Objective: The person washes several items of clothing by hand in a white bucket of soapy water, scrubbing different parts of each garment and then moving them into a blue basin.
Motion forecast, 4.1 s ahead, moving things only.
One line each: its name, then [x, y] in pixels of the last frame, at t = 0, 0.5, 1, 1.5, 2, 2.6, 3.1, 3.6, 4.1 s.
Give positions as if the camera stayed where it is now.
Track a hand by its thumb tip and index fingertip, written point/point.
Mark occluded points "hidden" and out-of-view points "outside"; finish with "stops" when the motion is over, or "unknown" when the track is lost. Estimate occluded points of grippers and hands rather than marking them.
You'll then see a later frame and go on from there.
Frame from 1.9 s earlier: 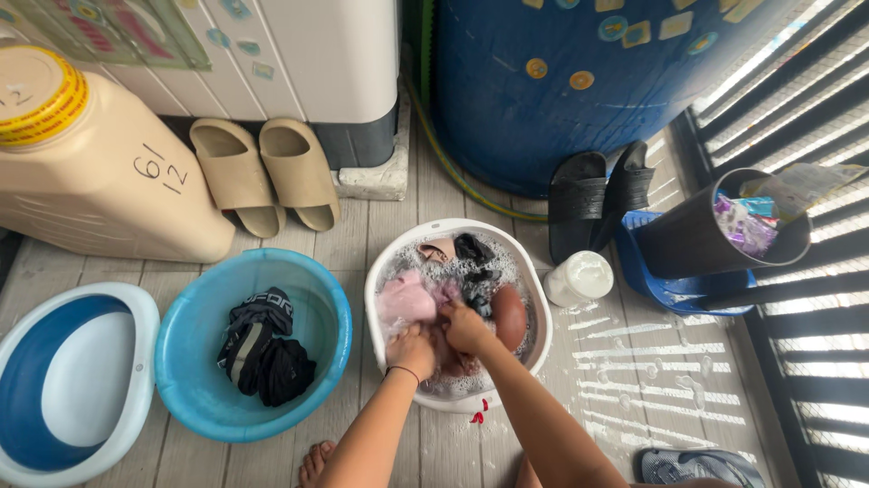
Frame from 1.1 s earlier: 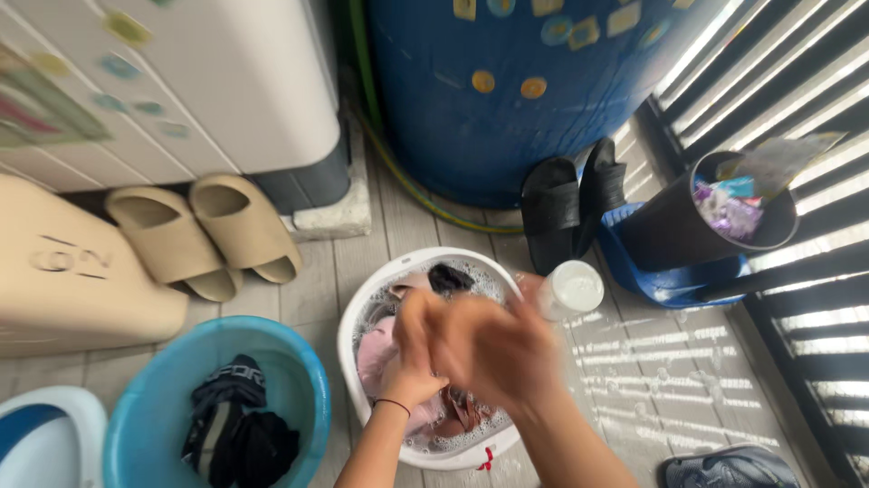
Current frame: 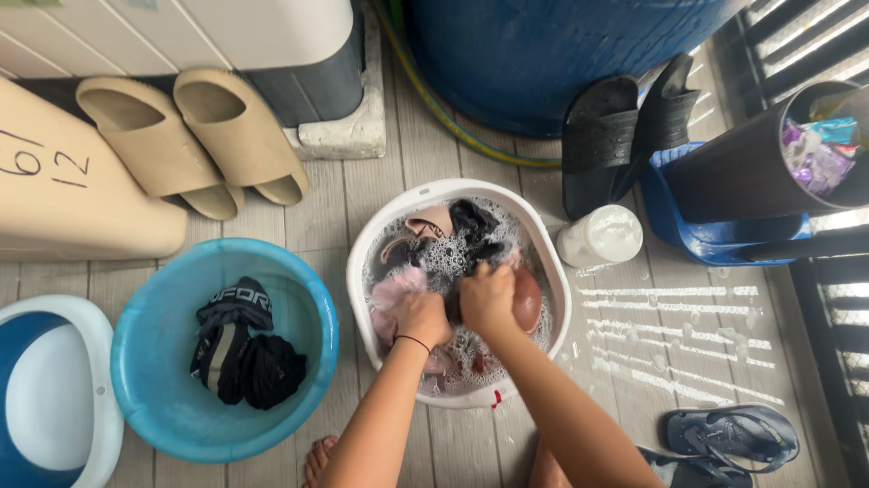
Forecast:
black underwear with grey waistband: [464, 287] [451, 277] [479, 296] [447, 303] [448, 284] [426, 318] [448, 317] [437, 268] [423, 297]
mauve underwear: [458, 303] [446, 330] stops
left hand: [441, 329]/[435, 318] [439, 292]/[430, 283] [448, 268]/[459, 233] [392, 268]/[380, 264] [438, 301]/[419, 275] [431, 235]/[416, 243] [405, 300]/[398, 283] [422, 296]/[401, 274] [426, 271]/[422, 262]
right hand: [472, 298]/[470, 290] [486, 272]/[473, 270] [515, 228]/[511, 212] [529, 271]/[518, 255] [452, 313]/[431, 284] [435, 282]/[430, 255] [502, 210]/[529, 217] [442, 315]/[445, 277] [458, 312]/[438, 268]

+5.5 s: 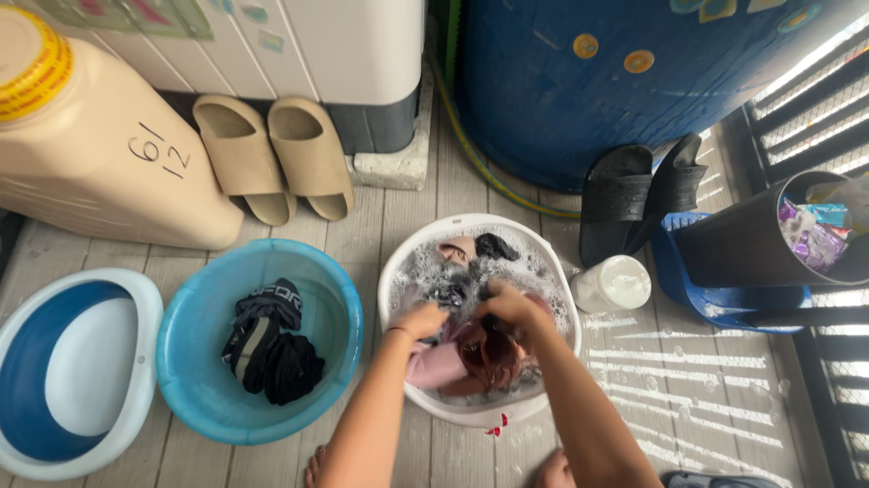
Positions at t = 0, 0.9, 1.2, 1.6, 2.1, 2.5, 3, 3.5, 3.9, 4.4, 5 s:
black underwear with grey waistband: [456, 298] [464, 268] [492, 268] [444, 274] [451, 295] [452, 296] [428, 258] [481, 270] [492, 261] [525, 305] [484, 270]
left hand: [441, 316]/[440, 323] [424, 208]/[462, 211] [478, 286]/[480, 300] [433, 307]/[426, 298] [443, 333]/[436, 325] [442, 269]/[445, 275] [307, 273]/[353, 256] [470, 298]/[465, 264] [464, 269]/[481, 213] [520, 274]/[537, 253] [480, 290]/[476, 277]
right hand: [478, 315]/[480, 307] [477, 325]/[484, 301] [509, 280]/[499, 265] [465, 299]/[464, 250] [450, 321]/[448, 294] [462, 333]/[460, 291] [521, 282]/[519, 239] [545, 251]/[511, 245] [499, 291]/[477, 272] [507, 332]/[515, 323] [487, 280]/[487, 264]

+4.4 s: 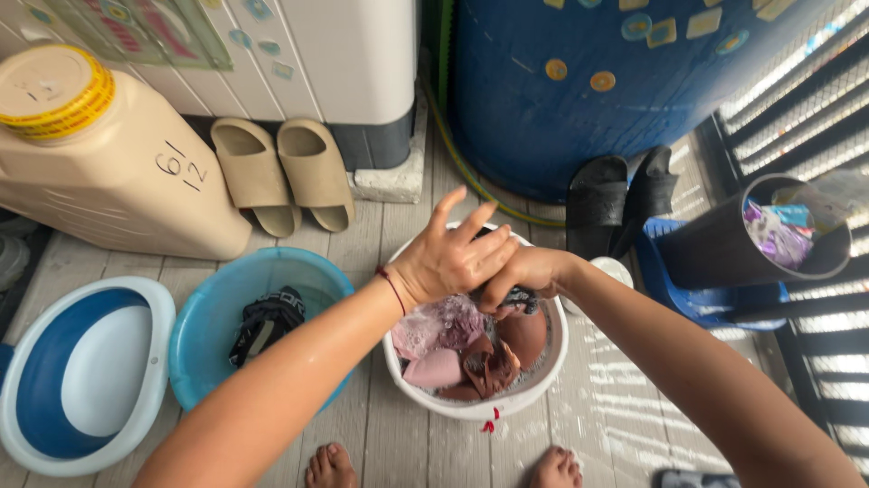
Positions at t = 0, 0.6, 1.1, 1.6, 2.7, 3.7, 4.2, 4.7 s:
black underwear with grey waistband: [505, 291] [471, 266] [272, 351] stops
black underwear: [481, 259] [481, 259] [481, 259] [478, 258] [475, 265] [471, 304] [458, 316] [474, 261]
left hand: [493, 254]/[506, 236] [467, 280]/[463, 270] [449, 290]/[445, 299] [389, 317]/[384, 314] [444, 352]/[437, 342] [445, 341]/[429, 312] [438, 326]/[434, 321] [456, 238]/[450, 225]
right hand: [486, 309]/[494, 301] [472, 271]/[472, 256] [481, 229]/[476, 214] [496, 312]/[480, 282] [492, 263]/[493, 251] [482, 328]/[478, 291] [461, 313]/[470, 298] [503, 267]/[502, 234]

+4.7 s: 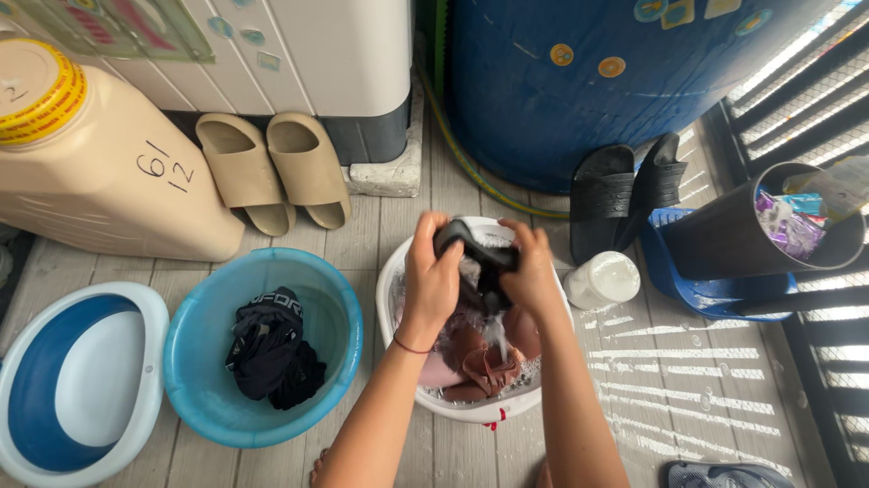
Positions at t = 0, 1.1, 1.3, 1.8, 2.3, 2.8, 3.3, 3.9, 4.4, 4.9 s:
black underwear: [477, 264] [467, 299] [462, 347] [505, 254] [467, 301] [461, 294] [448, 295] [453, 257] [489, 263] [446, 261]
left hand: [457, 243]/[450, 229] [448, 349]/[448, 312] [456, 343]/[443, 305] [491, 297]/[485, 275] [411, 235]/[441, 252] [391, 283]/[375, 283] [445, 328]/[429, 307] [460, 245]/[439, 256] [478, 248]/[453, 268] [367, 211]/[369, 250]
right hand: [507, 269]/[506, 234] [456, 342]/[457, 326] [466, 333]/[455, 329] [521, 236]/[523, 216] [505, 301]/[509, 289] [548, 272]/[560, 253] [463, 338]/[471, 300] [448, 304]/[454, 285] [504, 246]/[499, 236] [527, 274]/[523, 252]

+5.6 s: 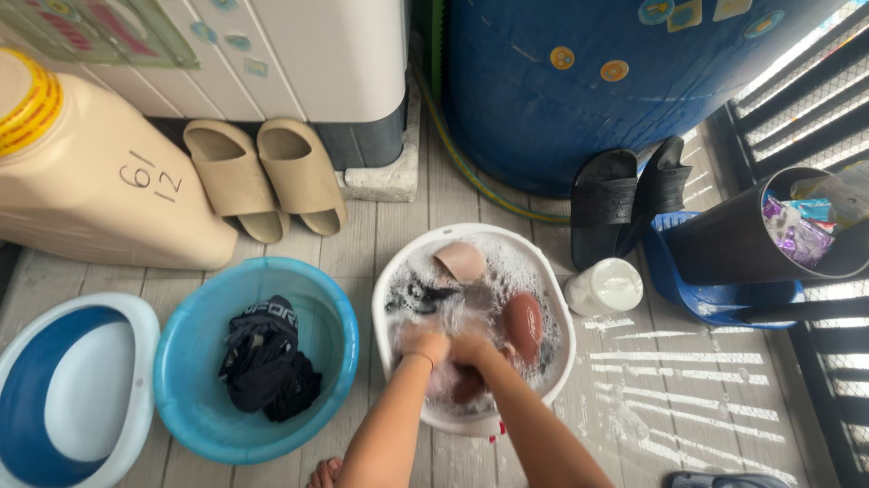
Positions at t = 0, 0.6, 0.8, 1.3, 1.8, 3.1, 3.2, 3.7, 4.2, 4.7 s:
black underwear: [432, 304] [465, 267] [425, 275] [473, 294] [485, 271] [466, 286] [480, 269] [482, 318] [462, 296] [272, 314]
mauve underwear: hidden hidden hidden hidden hidden [424, 356] [424, 356] [424, 356] [424, 356] [416, 320]
left hand: [444, 323]/[431, 305] [450, 249]/[448, 245] [316, 255]/[337, 259] [474, 326]/[454, 273] [480, 283]/[480, 257] [470, 302]/[464, 275] [470, 295]/[472, 245] [472, 298]/[483, 290] [452, 308]/[447, 293] [272, 324]/[268, 303]
right hand: [446, 349]/[446, 320] [432, 303]/[443, 265] [456, 302]/[462, 270] [540, 281]/[488, 261] [481, 305]/[476, 260] [479, 292]/[472, 257] [491, 283]/[487, 261] [487, 348]/[492, 341] [469, 306]/[454, 263] [448, 337]/[427, 309]

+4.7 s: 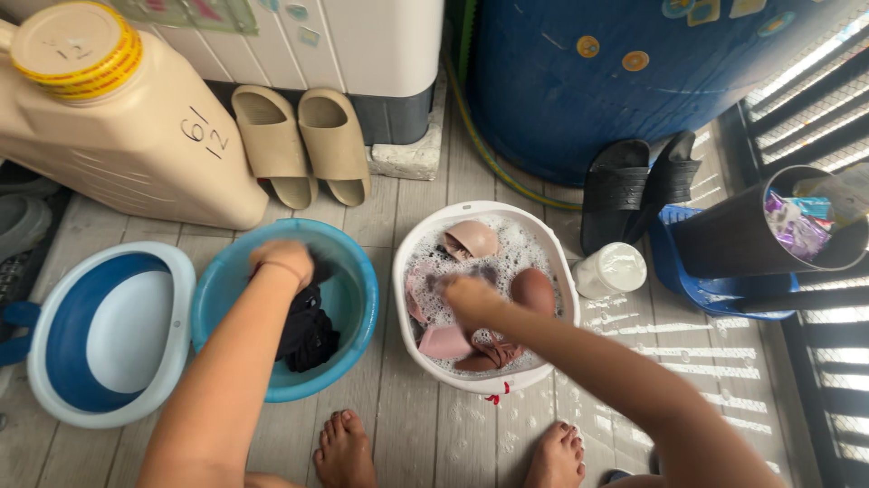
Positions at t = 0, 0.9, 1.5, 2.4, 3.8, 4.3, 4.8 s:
black underwear: [306, 271] [248, 306] stops
black underwear: hidden [428, 274] [469, 288] [432, 322] [486, 228] [481, 274] [467, 292]
mauve underwear: [434, 287] [477, 309] [512, 283] hidden hidden hidden hidden
pink bra: [443, 340] [443, 340] [469, 327] [463, 340] stops
rust-brown bra: [509, 332] [509, 332] [509, 332] [504, 311] [528, 268] stops
left hand: [306, 279]/[302, 262] [463, 321]/[461, 305] [476, 264]/[457, 278] [454, 303]/[448, 298] [478, 221]/[499, 173] [459, 278]/[435, 266] [456, 325]/[453, 319]
right hand: [463, 306]/[444, 280] [525, 286]/[536, 258] [510, 300]/[515, 278] [490, 295]/[510, 272] [511, 256]/[508, 227] [514, 311]/[521, 287] [474, 320]/[488, 309]

